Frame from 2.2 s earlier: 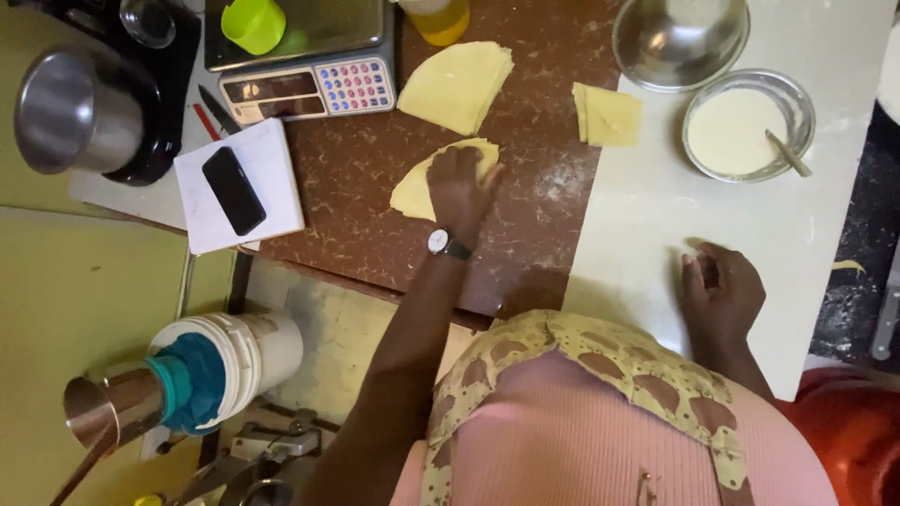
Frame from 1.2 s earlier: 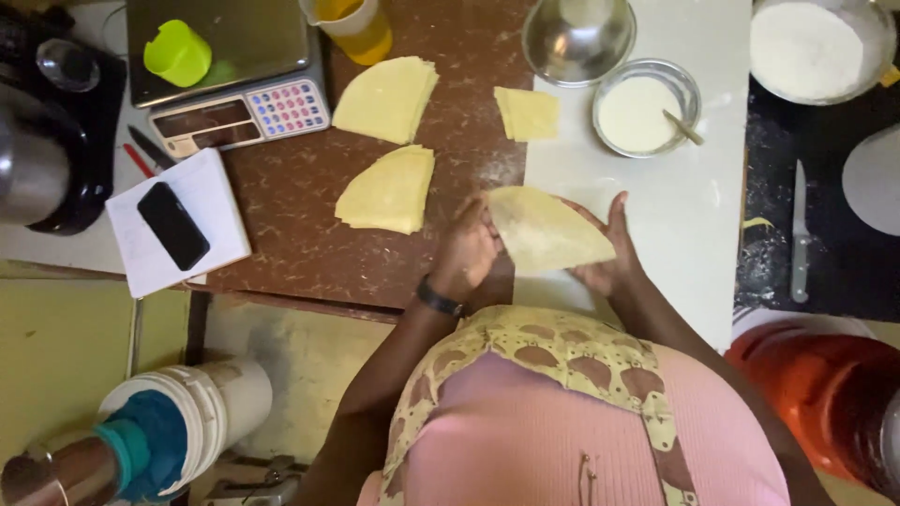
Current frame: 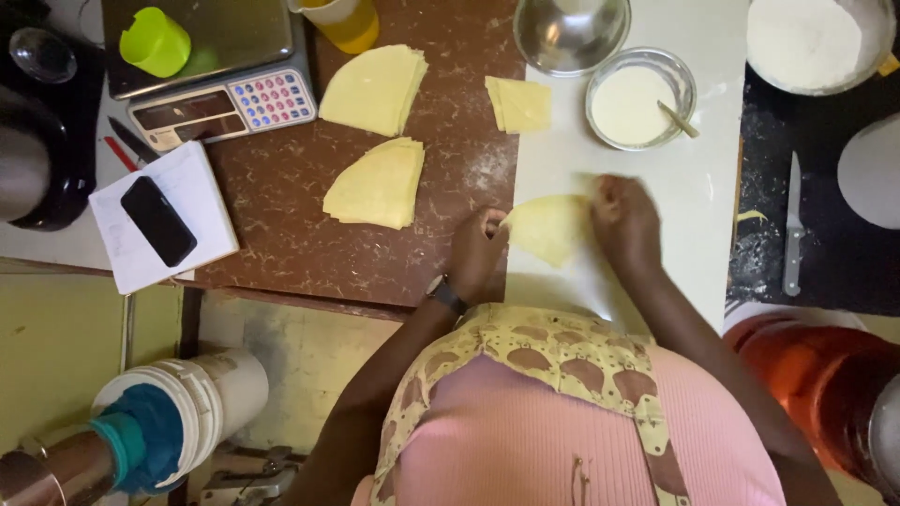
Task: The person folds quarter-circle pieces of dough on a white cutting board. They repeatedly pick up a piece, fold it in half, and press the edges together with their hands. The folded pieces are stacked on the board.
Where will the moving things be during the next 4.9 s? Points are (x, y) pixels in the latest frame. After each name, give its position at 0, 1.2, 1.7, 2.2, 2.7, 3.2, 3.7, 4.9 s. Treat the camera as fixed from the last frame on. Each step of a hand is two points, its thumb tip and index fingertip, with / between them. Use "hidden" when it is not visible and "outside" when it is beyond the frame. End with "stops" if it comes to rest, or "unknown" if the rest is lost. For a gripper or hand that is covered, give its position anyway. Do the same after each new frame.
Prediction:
left hand: (508, 222)/(505, 214) (542, 204)/(543, 198) (540, 205)/(540, 203) (544, 203)/(538, 204) (543, 205)/(540, 203) (543, 206)/(540, 204) (545, 203)/(539, 203) (544, 197)/(539, 197)
right hand: (592, 205)/(598, 182) (559, 240)/(567, 230) (605, 147)/(628, 140) (571, 219)/(554, 201) (578, 230)/(554, 206) (597, 228)/(575, 200) (611, 167)/(632, 146) (601, 209)/(610, 200)

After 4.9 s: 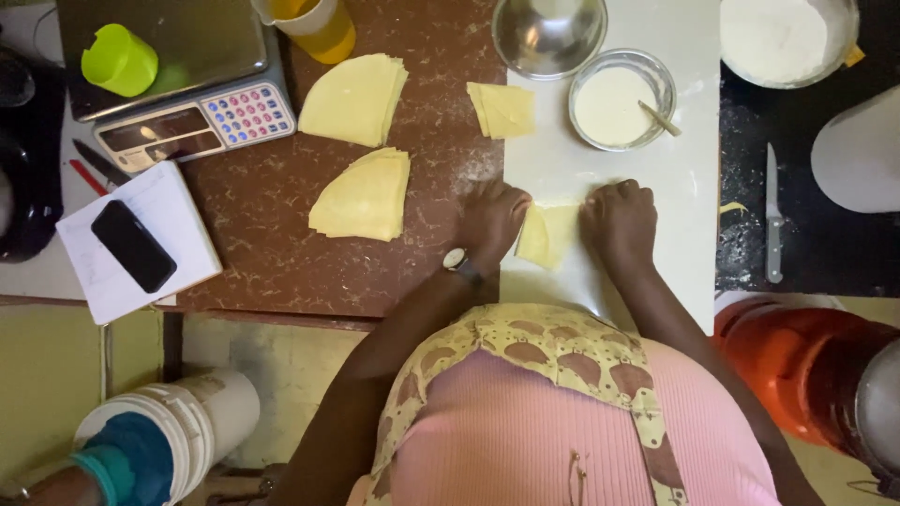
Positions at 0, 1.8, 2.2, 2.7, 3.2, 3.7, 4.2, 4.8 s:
quarter-circle dough piece: (547, 233) (504, 114) stops
quarter-circle dough piece: (363, 197) (363, 197) (377, 191) (364, 197) (461, 250) (540, 290) (553, 268) (531, 231)
left hand: (530, 199)/(525, 199) (442, 108)/(451, 92) (369, 183)/(364, 169) (346, 197)/(347, 184) (413, 217)/(427, 217) (517, 277)/(534, 256) (512, 253)/(525, 237) (502, 229)/(502, 216)
right hand: (586, 207)/(594, 198) (585, 251)/(588, 249) (593, 249)/(603, 268) (591, 252)/(588, 255) (577, 202)/(509, 217) (570, 258)/(544, 261) (587, 257)/(583, 245) (553, 219)/(563, 202)

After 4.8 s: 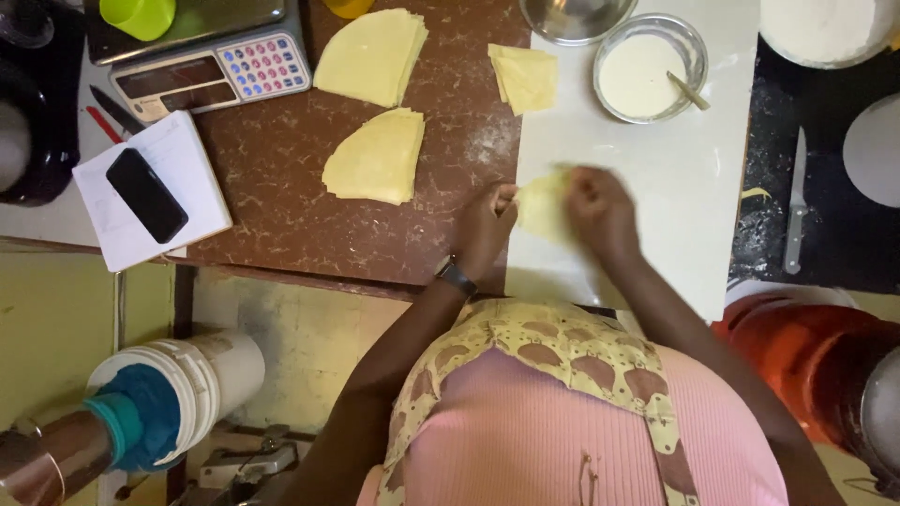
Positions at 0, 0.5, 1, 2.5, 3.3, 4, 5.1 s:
quarter-circle dough piece: (546, 205) (563, 199) (562, 200) (557, 212) (570, 214) (574, 208) (562, 209)
left hand: (516, 202)/(517, 189) (535, 185)/(532, 182) (548, 187)/(543, 183) (549, 188)/(543, 183) (549, 189)/(541, 185) (547, 188)/(541, 190) (551, 181)/(559, 170)
right hand: (568, 194)/(580, 177) (559, 219)/(564, 198) (563, 210)/(567, 207) (585, 205)/(564, 184) (626, 209)/(613, 189) (642, 184)/(637, 192) (595, 205)/(604, 180)

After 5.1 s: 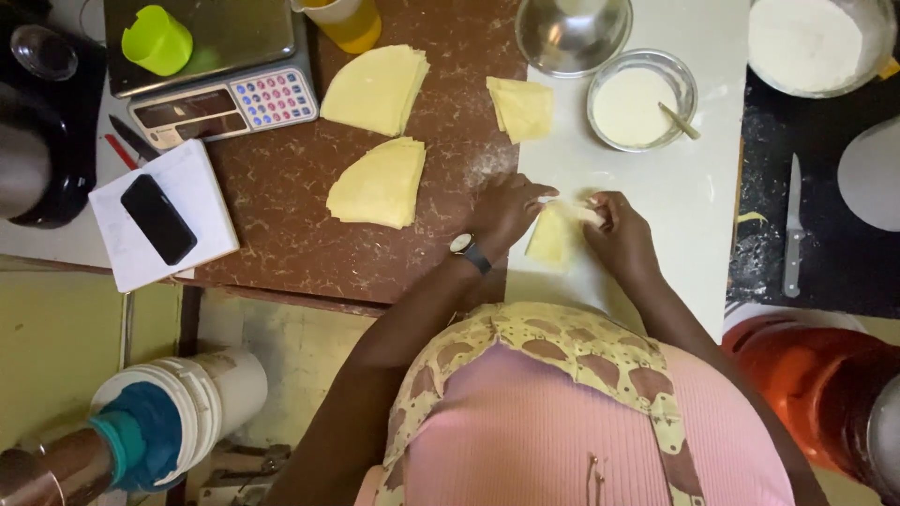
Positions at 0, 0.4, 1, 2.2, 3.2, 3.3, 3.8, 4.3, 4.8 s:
quarter-circle dough piece: (557, 232) (554, 238) (560, 240) (523, 114) (514, 115) stops
quarter-circle dough piece: (380, 186) (380, 186) (380, 186) (380, 186) (380, 186) (380, 186) (380, 186) (385, 182) (362, 196)
left hand: (546, 204)/(554, 194) (547, 206)/(543, 200) (542, 208)/(542, 202) (491, 97)/(474, 71) (360, 161)/(354, 147) (359, 166)/(352, 147) (364, 162)/(363, 161) (371, 164)/(370, 154) (334, 203)/(336, 193)
right hand: (588, 228)/(597, 204) (575, 244)/(573, 237) (562, 286)/(576, 276) (737, 258)/(739, 246) (654, 253)/(645, 250) (661, 246)/(650, 243) (664, 240)/(654, 242) (662, 239)/(650, 237) (657, 234)/(646, 234)

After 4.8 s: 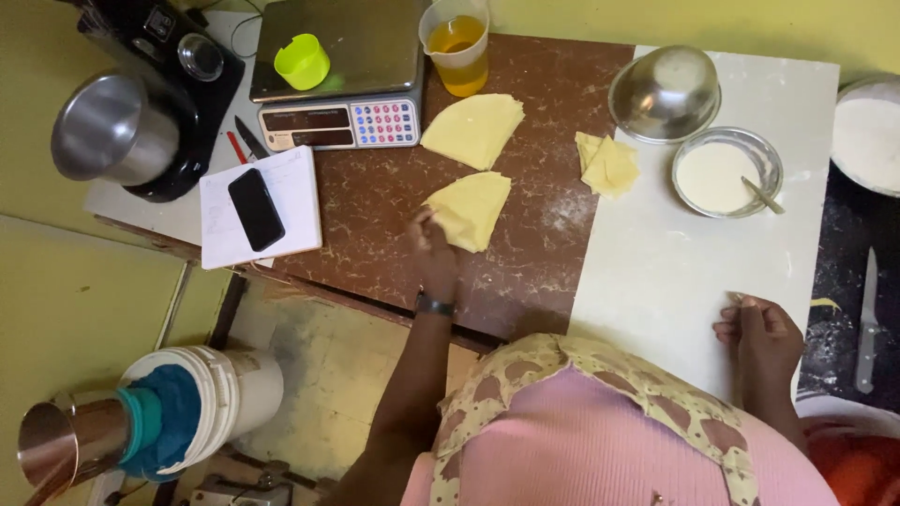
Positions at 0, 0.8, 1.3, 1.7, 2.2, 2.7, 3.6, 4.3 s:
quarter-circle dough piece: (458, 218) (617, 327) (617, 296) (626, 289) (626, 292) (624, 300) (618, 306) (633, 301)
left hand: (435, 219)/(435, 211) (582, 310)/(594, 292) (587, 282)/(590, 262) (595, 267)/(599, 255) (613, 271)/(614, 265) stops
right hand: (746, 300)/(733, 299) (664, 316)/(665, 300) (647, 292)/(655, 276) (629, 301)/(635, 287) (624, 313)/(630, 300) (652, 290)/(661, 293) (620, 292)/(625, 269) (656, 310)/(679, 285)

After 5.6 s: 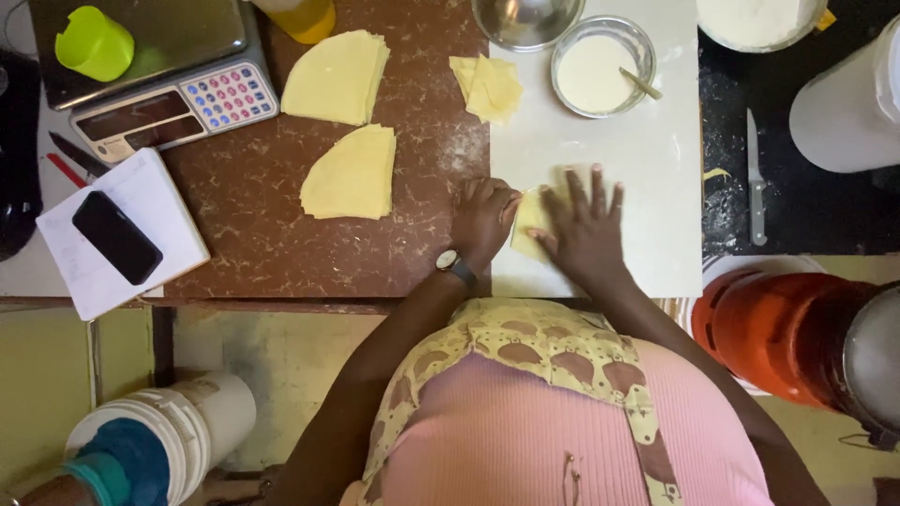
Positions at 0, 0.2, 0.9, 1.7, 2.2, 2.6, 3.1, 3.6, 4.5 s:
quarter-circle dough piece: (532, 225) (527, 227) (542, 220) (538, 228) (538, 230) (536, 225) (491, 89) stops
left hand: (520, 198)/(516, 197) (518, 197)/(513, 195) (522, 191)/(521, 188) (524, 193)/(527, 184) (527, 195)/(523, 187) (520, 197)/(526, 189) (416, 132)/(406, 120) (384, 150)/(376, 151) (377, 155)/(373, 155)
right hand: (528, 233)/(546, 190) (518, 227)/(527, 192) (571, 200)/(586, 192) (565, 228)/(558, 219) (555, 248)/(555, 245) (577, 254)/(596, 227) stops

